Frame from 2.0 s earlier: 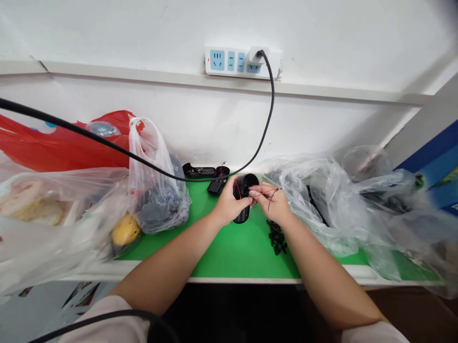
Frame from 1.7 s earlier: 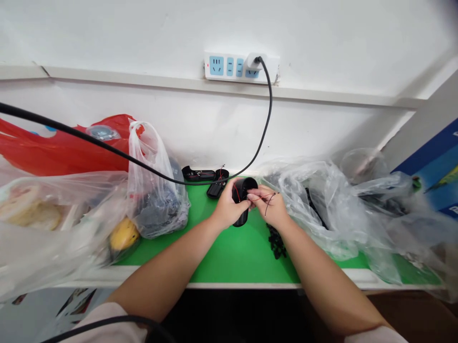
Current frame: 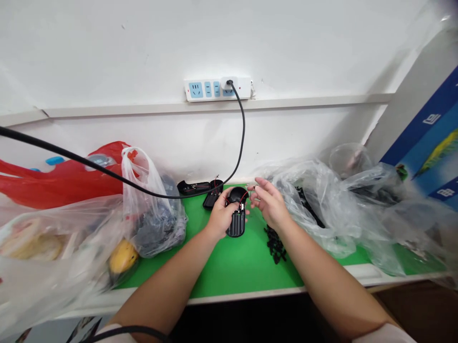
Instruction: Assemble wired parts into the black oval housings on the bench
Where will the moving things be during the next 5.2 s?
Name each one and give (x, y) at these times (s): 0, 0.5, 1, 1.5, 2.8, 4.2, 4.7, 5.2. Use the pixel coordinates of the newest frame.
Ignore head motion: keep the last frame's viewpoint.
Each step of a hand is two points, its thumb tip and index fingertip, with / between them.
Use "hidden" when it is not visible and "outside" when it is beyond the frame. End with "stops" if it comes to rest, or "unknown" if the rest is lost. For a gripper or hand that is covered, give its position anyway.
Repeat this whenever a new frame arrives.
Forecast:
black oval housing with wires: (236, 212) (228, 206) (220, 201) (224, 205) (230, 214) (233, 213) (232, 214) (228, 211)
left hand: (241, 203)/(236, 189) (230, 195)/(224, 190) (225, 192)/(219, 188) (231, 196)/(231, 191) (237, 206)/(236, 191) (242, 205)/(235, 199) (242, 207)/(233, 191) (238, 204)/(230, 192)
right hand: (256, 189)/(255, 181) (244, 210)/(238, 202) (244, 216)/(234, 215) (264, 206)/(259, 213) (275, 218)/(271, 219) (246, 206)/(245, 205) (242, 207)/(243, 206) (236, 210)/(234, 214)

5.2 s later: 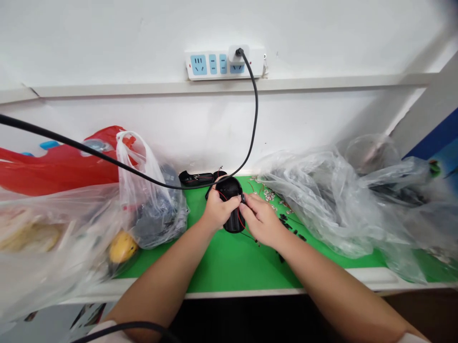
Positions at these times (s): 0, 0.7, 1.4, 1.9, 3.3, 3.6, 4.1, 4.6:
black oval housing with wires: (232, 205) (234, 206) (248, 224) (250, 207) (244, 194) (245, 196) (250, 202) (252, 201)
left hand: (242, 197)/(234, 183) (243, 201)/(237, 186) (262, 224)/(259, 200) (260, 221)/(258, 203) (241, 199)/(235, 178) (248, 207)/(241, 184) (259, 216)/(258, 204) (258, 216)/(255, 191)
right hand: (240, 204)/(238, 208) (244, 208)/(241, 205) (256, 188)/(243, 178) (257, 188)/(246, 186) (242, 191)/(241, 192) (247, 191)/(251, 198) (258, 182)/(244, 183) (267, 178)/(255, 181)

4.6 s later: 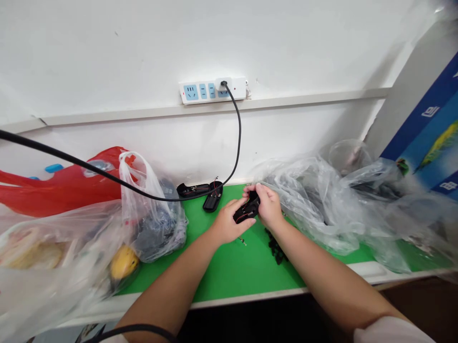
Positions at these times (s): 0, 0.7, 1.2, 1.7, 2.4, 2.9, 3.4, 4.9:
black oval housing with wires: (213, 196) (213, 196) (213, 196) (213, 196) (210, 200) (218, 205) (221, 235) (233, 205)
left hand: (254, 222)/(249, 199) (255, 223)/(248, 198) (255, 221)/(249, 211) (253, 227)/(249, 210) unknown
right hand: (258, 185)/(248, 190) (259, 187)/(248, 191) (257, 189)/(249, 197) (257, 190)/(247, 196) (219, 183)/(223, 186) (230, 187)/(231, 190) (233, 201)/(231, 201) (256, 189)/(249, 190)

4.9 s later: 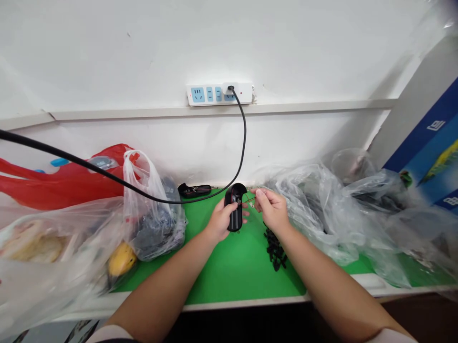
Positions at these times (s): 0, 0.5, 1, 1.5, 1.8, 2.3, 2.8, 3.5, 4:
black oval housing with wires: (234, 208) (221, 207) (229, 212) stops
left hand: (240, 204)/(239, 198) (230, 199)/(229, 198) (237, 205)/(238, 204) (236, 208)/(237, 202) (235, 208)/(233, 201) (233, 210)/(232, 200) (235, 210)/(234, 204) (237, 208)/(233, 201) (237, 209)/(232, 201)
right hand: (257, 193)/(250, 194) (235, 253)/(228, 235) (262, 218)/(266, 221) (270, 222)/(270, 221) (267, 222)/(267, 222) (257, 227)/(257, 226) (247, 211)/(247, 208) (247, 208)/(243, 201) (248, 206)/(245, 202)

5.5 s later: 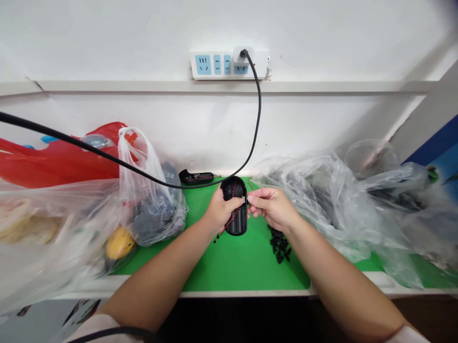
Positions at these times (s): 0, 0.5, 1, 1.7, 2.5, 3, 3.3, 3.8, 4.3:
black oval housing with wires: (235, 206) (235, 206) (233, 203) (234, 205) (231, 203) (249, 227) (252, 209) (253, 204) (251, 205)
left hand: (247, 200)/(237, 190) (246, 200)/(238, 190) (241, 197)/(230, 177) (241, 200)/(234, 184) (239, 197)/(232, 186) (265, 226)/(258, 212) (263, 227)/(262, 215) (261, 218)/(259, 204) (256, 217)/(250, 202)
right hand: (248, 199)/(246, 200) (246, 199)/(246, 198) (242, 198)/(242, 208) (244, 204)/(240, 206) (241, 202)/(238, 206) (256, 187)/(241, 183) (262, 179)/(250, 186) (268, 184)/(251, 179) (267, 190)/(252, 186)

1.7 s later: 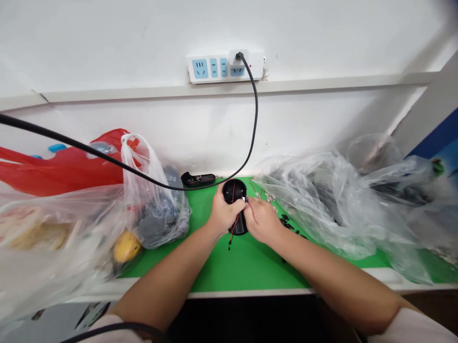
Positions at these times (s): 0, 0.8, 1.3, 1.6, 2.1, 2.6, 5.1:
black oval housing with wires: (236, 206) (233, 204) (252, 227) (254, 209) (255, 203) (253, 205) hidden
black oval housing with wires: (198, 179) (198, 179) (198, 179) (198, 179) (198, 179) (198, 179) (209, 176)
left hand: (243, 201)/(236, 185) (240, 198)/(233, 187) (267, 225)/(260, 212) (266, 227)/(264, 214) (264, 217)/(261, 204) (259, 217)/(252, 202) unknown
right hand: (246, 204)/(242, 207) (242, 202)/(240, 206) (257, 187)/(242, 184) (263, 178)/(251, 186) (269, 184)/(252, 179) (268, 189)/(253, 186) (214, 192)/(221, 163)

